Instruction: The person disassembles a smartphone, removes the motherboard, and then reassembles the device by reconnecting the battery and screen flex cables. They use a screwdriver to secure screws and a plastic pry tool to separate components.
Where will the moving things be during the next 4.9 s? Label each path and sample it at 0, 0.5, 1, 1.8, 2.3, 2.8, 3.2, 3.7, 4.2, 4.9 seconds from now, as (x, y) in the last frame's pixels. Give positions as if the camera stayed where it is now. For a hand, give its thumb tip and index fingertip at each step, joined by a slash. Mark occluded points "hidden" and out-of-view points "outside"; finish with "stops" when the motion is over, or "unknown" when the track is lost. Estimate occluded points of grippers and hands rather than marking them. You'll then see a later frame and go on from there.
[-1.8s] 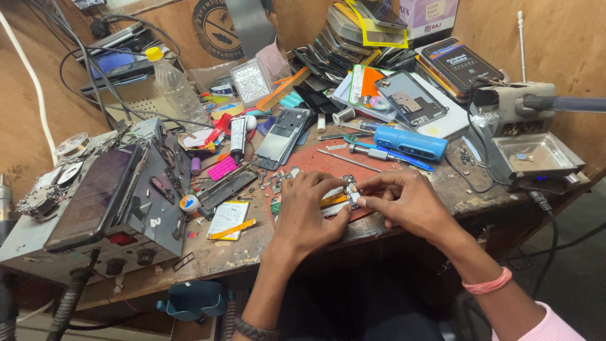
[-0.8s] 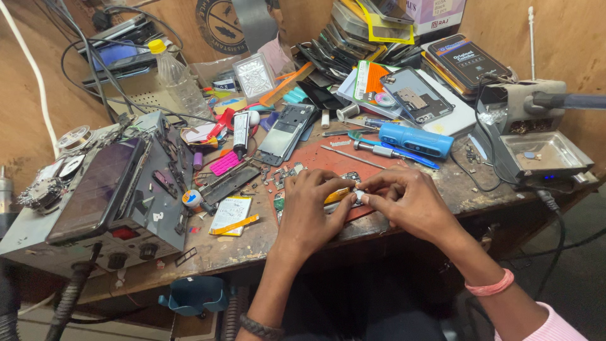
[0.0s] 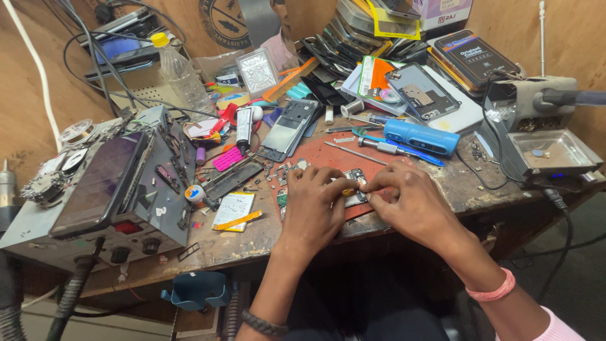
silver precision screwdriver: (383, 147) (383, 147) (383, 147) (364, 139) (352, 134) (354, 131) (386, 150) (386, 153) (383, 156) (384, 158)
left hand: (343, 193)/(356, 187) (339, 193)/(350, 181) (356, 229)/(329, 233) (360, 245)/(345, 239) (357, 243)/(343, 240) (360, 236)/(346, 233) (360, 207)/(345, 190) (357, 211)/(354, 198) stops
right hand: (370, 193)/(368, 185) (401, 171)/(394, 167) (409, 133)/(405, 128) (377, 143)/(378, 132) (346, 144)/(353, 105) (349, 139)/(357, 99) (382, 152)/(394, 118) (382, 155)/(396, 122) (381, 158)/(390, 127) (378, 158)/(389, 134)

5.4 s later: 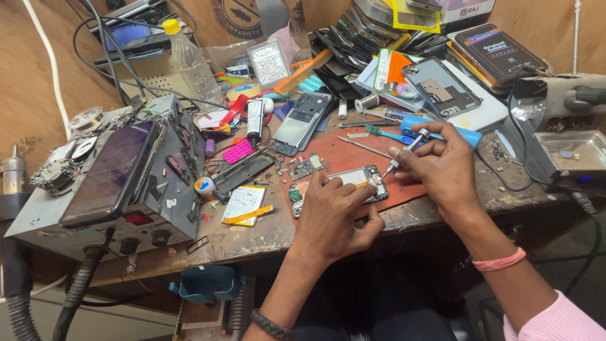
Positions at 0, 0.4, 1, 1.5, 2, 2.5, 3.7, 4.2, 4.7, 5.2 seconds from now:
left hand: (372, 209)/(372, 194) (372, 210)/(372, 194) (378, 196)/(367, 187) (373, 193)/(367, 191) (374, 192)/(366, 193) (372, 193)/(365, 194) (382, 200)/(375, 195) (383, 203)/(376, 191) stops
right hand: (397, 152)/(412, 130) (397, 149)/(411, 128) (394, 153)/(403, 127) (395, 152)/(404, 125) (392, 155)/(402, 121) (388, 165)/(395, 123) (404, 149)/(418, 118) (404, 149)/(417, 121) (402, 151)/(416, 119) (391, 158)/(402, 119)

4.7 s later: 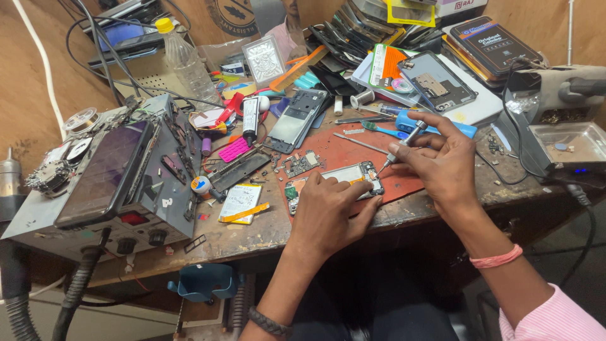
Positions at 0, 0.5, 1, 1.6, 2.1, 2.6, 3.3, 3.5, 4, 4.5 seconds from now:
silver precision screwdriver: (401, 146) (394, 149) (378, 156) (390, 154) (377, 157) (378, 158) (372, 159) (379, 154) (376, 162) (374, 158)
left hand: (377, 200)/(368, 190) (376, 203)/(364, 195) (373, 203)/(364, 194) (373, 204)/(367, 183) (369, 206)/(366, 186) (365, 201)/(366, 186) stops
right hand: (394, 147)/(408, 115) (383, 155)/(393, 115) (369, 164)/(370, 134) (380, 161)/(384, 126) (371, 168)/(366, 130) (376, 171)/(364, 132) (377, 165)/(364, 125) (371, 161)/(368, 122) (386, 168)/(366, 128) (366, 170)/(361, 133)

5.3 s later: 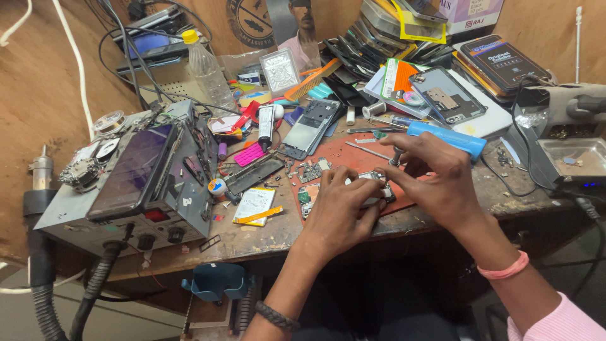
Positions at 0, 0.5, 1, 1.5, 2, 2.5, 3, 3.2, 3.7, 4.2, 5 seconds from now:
silver precision screwdriver: (394, 160) (381, 160) (383, 160) (383, 168) (389, 159) (395, 152) (407, 166) (407, 167) (409, 172) (412, 174) (415, 171)
left hand: (379, 207)/(380, 189) (376, 209)/(380, 197) (378, 208)/(377, 190) (377, 210)/(378, 193) (378, 209)/(378, 193) (358, 194)/(360, 179) (358, 188)/(358, 178) (359, 190)/(355, 175) (364, 195)/(364, 185) (365, 197)/(369, 190) (367, 197)/(377, 176)
right hand: (383, 170)/(384, 137) (379, 172)/(376, 133) (385, 180)/(368, 138) (385, 174)/(374, 137) (382, 166)/(383, 138) (392, 160)/(388, 122) (390, 179)/(400, 172) (383, 179)/(397, 174) (389, 183)/(395, 174) (394, 191)/(393, 181) (395, 191)/(397, 183)

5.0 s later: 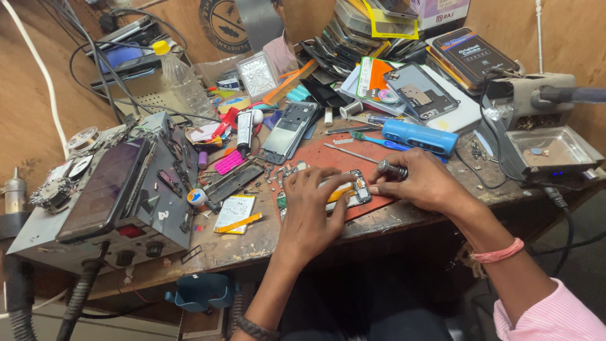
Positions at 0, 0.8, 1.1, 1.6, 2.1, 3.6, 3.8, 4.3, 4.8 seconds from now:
silver precision screwdriver: (391, 170) (389, 170) (390, 169) (397, 150) (394, 146) (375, 159) (365, 157) stops
left hand: (344, 199)/(352, 178) (346, 201)/(360, 182) (342, 197)/(350, 174) (346, 199)/(346, 184) (346, 198)/(345, 191) stops
right hand: (372, 190)/(374, 182) (372, 185)/(378, 180) (375, 184)/(378, 180) (386, 152)/(384, 133) (383, 153)/(391, 112) (353, 164)/(371, 129) (354, 170)/(355, 125) (362, 170)/(348, 123) (360, 169)/(352, 121)

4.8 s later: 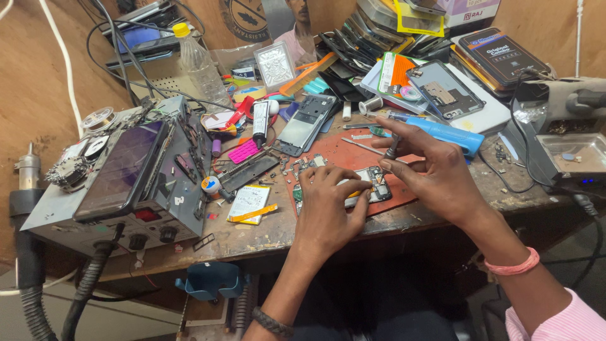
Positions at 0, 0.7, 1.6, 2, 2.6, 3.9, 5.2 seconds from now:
silver precision screwdriver: (391, 152) (388, 155) (388, 153) (377, 161) (382, 157) (388, 158) (387, 161)
left hand: (366, 195)/(368, 187) (366, 196)/(368, 187) (365, 197)/(368, 188) (364, 197)/(364, 189) (357, 193)/(355, 187) (308, 154)/(305, 146) (293, 142)/(303, 141)
right hand: (385, 165)/(380, 116) (379, 169)/(375, 121) (379, 168)/(375, 125) (364, 177)/(357, 135) (375, 166)/(367, 122) (380, 166)/(376, 119) (392, 168)/(385, 117)

